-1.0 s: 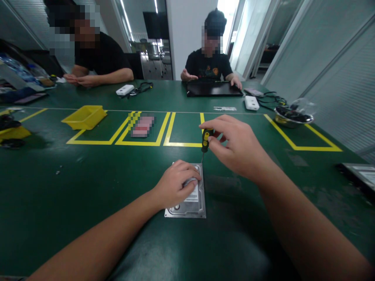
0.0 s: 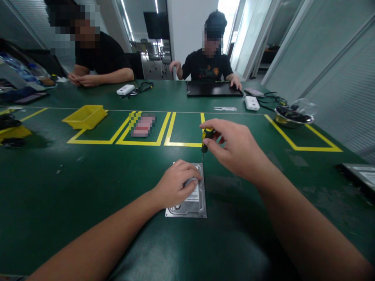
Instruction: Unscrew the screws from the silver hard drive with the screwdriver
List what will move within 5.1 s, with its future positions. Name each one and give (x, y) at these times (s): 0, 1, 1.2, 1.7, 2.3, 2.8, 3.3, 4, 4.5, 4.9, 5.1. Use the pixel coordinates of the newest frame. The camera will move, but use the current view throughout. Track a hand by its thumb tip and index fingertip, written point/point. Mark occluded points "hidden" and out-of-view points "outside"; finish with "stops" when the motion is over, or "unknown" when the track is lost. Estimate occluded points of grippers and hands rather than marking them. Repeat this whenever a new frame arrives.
black and yellow screwdriver: (205, 144) (223, 142) (220, 142) (208, 143) stops
right hand: (207, 140)/(200, 128) (226, 144)/(222, 133) (220, 142)/(217, 132) (209, 141)/(206, 131) (208, 142)/(206, 135) (209, 142)/(207, 135) (210, 141)/(208, 133) (209, 142)/(208, 133) (206, 136)/(208, 134) (215, 134)/(204, 126) (218, 135)/(203, 126)

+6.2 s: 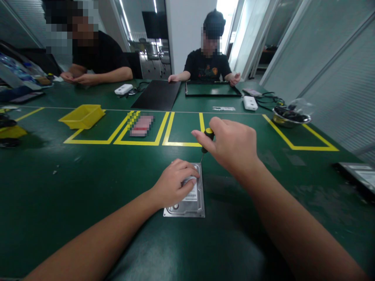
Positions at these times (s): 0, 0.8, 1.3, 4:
black and yellow screwdriver: (206, 144) (233, 136) (224, 170) (231, 160)
silver hard drive: (185, 190) (185, 190) (185, 192) (192, 182)
left hand: (194, 180)/(200, 178) (194, 181)/(200, 179) (199, 188)/(201, 182) (209, 215)/(209, 175)
right hand: (196, 132)/(212, 133) (219, 134)/(238, 138) (223, 176)/(223, 165) unknown

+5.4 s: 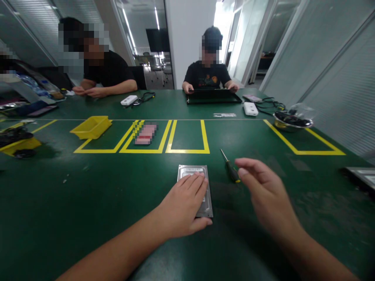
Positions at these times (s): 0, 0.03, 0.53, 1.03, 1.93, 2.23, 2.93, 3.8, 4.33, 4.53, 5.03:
small metal screw: (68, 174) (68, 174) (68, 174) (68, 174) hidden hidden hidden hidden (172, 178) (174, 175) (175, 175)
left hand: (211, 224)/(210, 183) (210, 225)/(210, 183) (157, 180)/(158, 162) unknown
right hand: (240, 169)/(236, 161) (233, 173)/(229, 166) (205, 207)/(199, 192) (203, 212)/(195, 199) (203, 213)/(195, 200) (203, 213)/(195, 200) (203, 213)/(194, 199) (201, 214)/(194, 199) (190, 215)/(189, 206) (185, 209)/(186, 201) (188, 219)/(185, 210)

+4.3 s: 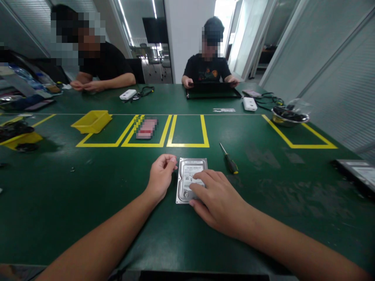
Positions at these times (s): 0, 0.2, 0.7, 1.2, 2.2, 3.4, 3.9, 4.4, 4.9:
small metal screw: (175, 167) (177, 165) (179, 165) (180, 166) (177, 171) (178, 175) stops
left hand: (176, 158)/(176, 160) (179, 160)/(179, 159) (178, 161)/(180, 160) (182, 165)/(182, 165) (178, 172)/(178, 172) (178, 177)/(180, 178) stops
right hand: (193, 200)/(191, 192) (187, 195)/(188, 189) (190, 204)/(187, 196) stops

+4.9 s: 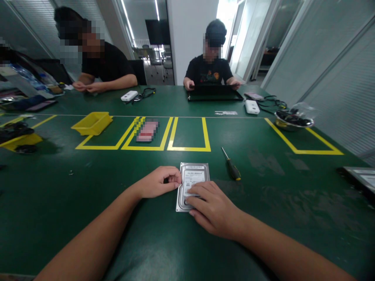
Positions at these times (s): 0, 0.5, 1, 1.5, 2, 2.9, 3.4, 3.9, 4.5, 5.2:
black and yellow screwdriver: (231, 166) (231, 166) (231, 166) (231, 166) (231, 166) (229, 162) (228, 164) (233, 153) (187, 168) (181, 167)
right hand: (193, 213)/(187, 205) (193, 213)/(187, 205) (193, 213)/(187, 205) (193, 213)/(187, 204) (193, 213)/(187, 204) (221, 171)/(222, 169) (230, 172)/(231, 167) (232, 152)/(236, 149) (187, 171)/(181, 163) (182, 167)/(179, 161)

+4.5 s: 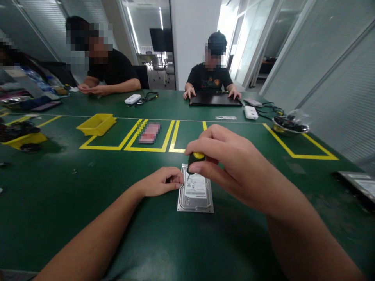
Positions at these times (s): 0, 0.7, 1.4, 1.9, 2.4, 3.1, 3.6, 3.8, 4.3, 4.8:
black and yellow screwdriver: (195, 162) (186, 161) (187, 162) (185, 163) (186, 162) (183, 162) (184, 161) (183, 161) (180, 164) (178, 165)
right hand: (194, 165)/(188, 159) (187, 164)/(184, 159) (189, 163)/(186, 160) (187, 162)/(183, 161) (191, 160)/(185, 158) (188, 160)/(178, 160) (186, 159)/(180, 154) (189, 157)/(179, 152) (184, 161)/(177, 161) (189, 163)/(171, 160)

